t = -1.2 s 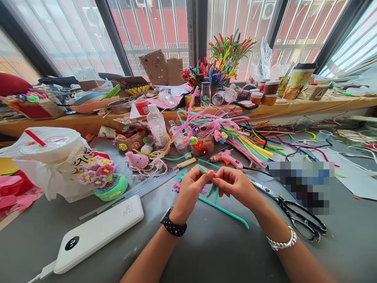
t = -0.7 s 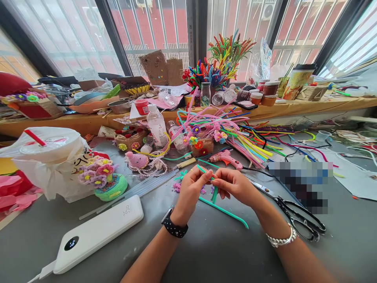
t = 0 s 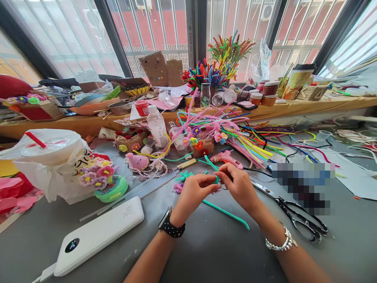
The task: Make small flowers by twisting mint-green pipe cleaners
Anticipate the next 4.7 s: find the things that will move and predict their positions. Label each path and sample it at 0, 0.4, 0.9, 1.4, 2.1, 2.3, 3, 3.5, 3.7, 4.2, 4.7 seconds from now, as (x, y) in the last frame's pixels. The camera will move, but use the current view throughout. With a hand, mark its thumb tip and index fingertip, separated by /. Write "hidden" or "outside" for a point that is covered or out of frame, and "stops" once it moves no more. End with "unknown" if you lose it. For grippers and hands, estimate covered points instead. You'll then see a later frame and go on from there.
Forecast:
twisted mint-green pipe cleaner piece: (217, 178) (217, 175) (219, 173) (218, 174) (216, 169) (214, 170) (214, 172) (214, 170) (215, 172) (216, 175) (218, 171)
left hand: (221, 186)/(221, 183) (216, 179)/(219, 180) (216, 178)/(219, 173) (218, 180)/(218, 173) (214, 177)/(214, 172) (214, 176)/(215, 170) (213, 177)/(216, 175) (212, 177)/(216, 172) (214, 179)/(215, 175) (213, 180)/(214, 180) (209, 179)/(214, 172)
right hand: (217, 172)/(218, 176) (218, 171)/(220, 181) (222, 167)/(222, 179) (221, 169)/(221, 177) (220, 173)/(214, 175) (218, 174)/(214, 178) (216, 176)/(212, 176) (216, 173)/(214, 177) (218, 173)/(216, 179) (216, 175)/(220, 185) (222, 168)/(224, 179)

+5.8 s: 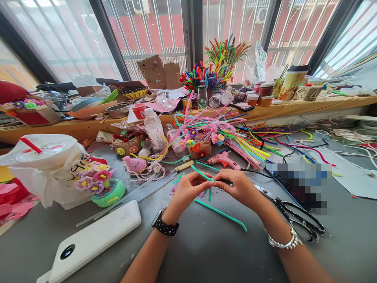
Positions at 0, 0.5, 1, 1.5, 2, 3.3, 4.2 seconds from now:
twisted mint-green pipe cleaner piece: (210, 180) (205, 171) (207, 179) (205, 178) (206, 176) (214, 180) (208, 180)
left hand: (214, 183)/(213, 178) (206, 174)/(204, 171) (207, 179)/(207, 178) (206, 174)/(205, 174) (203, 173)/(203, 173) (213, 184)/(215, 193) (209, 178)/(207, 177)
right hand: (214, 184)/(212, 186) (208, 180)/(206, 178) (210, 183)/(209, 187) (209, 182)/(210, 193) (213, 173)/(213, 186) (222, 167)/(219, 172) (209, 185)/(207, 191)

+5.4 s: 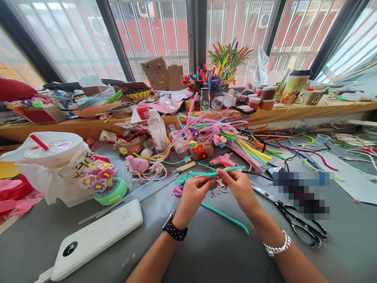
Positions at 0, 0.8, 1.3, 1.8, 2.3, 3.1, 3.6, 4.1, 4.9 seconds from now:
twisted mint-green pipe cleaner piece: (214, 175) (215, 183) (217, 181) (219, 176) (219, 177) (208, 183) (187, 164) (193, 163) (211, 177)
mint-green pipe cleaner: (224, 215) (224, 215) (224, 215) (224, 215) (224, 215) (224, 215) (223, 215) (227, 201) (218, 181)
left hand: (216, 180)/(219, 184) (219, 192)/(220, 200) (216, 186)/(218, 196) (214, 179)/(218, 176) (213, 181)/(213, 183) (215, 193)/(212, 196) (191, 167)/(189, 163) (195, 168)/(196, 162) (215, 179)/(216, 178)
right hand: (218, 173)/(218, 181) (216, 180)/(221, 190) (219, 173)/(223, 184) (222, 169)/(222, 180) (222, 169)/(223, 181) (208, 186)/(212, 194) (214, 207)/(217, 206) (220, 195)/(222, 196) (219, 176)/(215, 172)

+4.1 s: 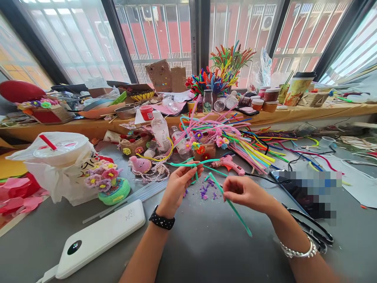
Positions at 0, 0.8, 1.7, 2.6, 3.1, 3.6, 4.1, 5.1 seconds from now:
twisted mint-green pipe cleaner piece: (196, 164) (214, 178) (215, 181) (212, 178) (211, 177) stops
mint-green pipe cleaner: (230, 203) (222, 183) (220, 181) (217, 177) (216, 176) stops
left hand: (198, 169)/(199, 163) (218, 181)/(219, 179) (222, 185)/(220, 180) (218, 181)/(218, 179) (216, 179)/(216, 175) stops
right hand: (223, 197)/(225, 198) (222, 178)/(218, 173) (224, 176)/(219, 174) (219, 180)/(214, 167) (217, 183)/(212, 170) (216, 184)/(211, 170) (217, 182)/(211, 170) (216, 182)/(212, 168)

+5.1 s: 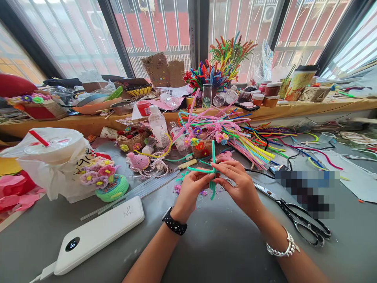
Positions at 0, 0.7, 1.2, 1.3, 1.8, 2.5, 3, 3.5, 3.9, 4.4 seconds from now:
twisted mint-green pipe cleaner piece: (209, 171) (209, 172) (209, 171) (208, 172) (212, 175) (212, 175) (210, 174) (202, 166) stops
mint-green pipe cleaner: (214, 171) (213, 170) (213, 170) (212, 170) (217, 174) (216, 175) (214, 175) (207, 170) stops
left hand: (214, 175)/(214, 174) (215, 175)/(213, 172) (214, 173)/(210, 170) (214, 174)/(211, 170) (219, 177)/(213, 173) (219, 179)/(213, 170) (215, 177)/(210, 169) (206, 169)/(198, 164) stops
right hand: (215, 178)/(211, 164) (214, 181)/(209, 164) (213, 182)/(209, 168) (214, 182)/(210, 167) (222, 174)/(214, 165) (225, 173)/(214, 166) (260, 159)/(216, 169) (207, 188)/(204, 172) (207, 186)/(204, 179) (209, 183)/(210, 186)

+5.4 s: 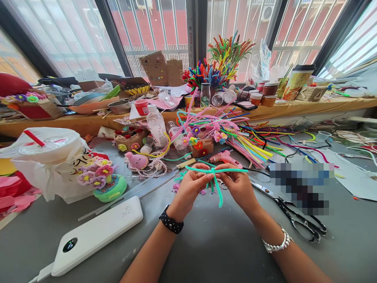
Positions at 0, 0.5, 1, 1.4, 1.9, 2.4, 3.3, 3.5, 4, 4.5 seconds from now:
mint-green pipe cleaner: (214, 172) (213, 172) (211, 174) (211, 174) (214, 175) (214, 175) (213, 175) (213, 176) (214, 179) (215, 183)
left hand: (214, 175)/(209, 170) (216, 176)/(209, 169) (213, 176)/(205, 168) (213, 176)/(212, 170) (217, 179)/(210, 170) (216, 178)/(209, 171) (217, 181)/(212, 189) (217, 181)/(213, 190) (219, 181)/(208, 195) (218, 186)/(208, 199)
right hand: (218, 172)/(213, 171) (217, 172)/(213, 171) (213, 176)/(210, 176) (212, 176)/(209, 176) (218, 175)/(214, 170) (219, 174)/(211, 172) (218, 173)/(211, 173) (218, 174)/(211, 173) (216, 174)/(214, 178) (215, 177)/(216, 184)

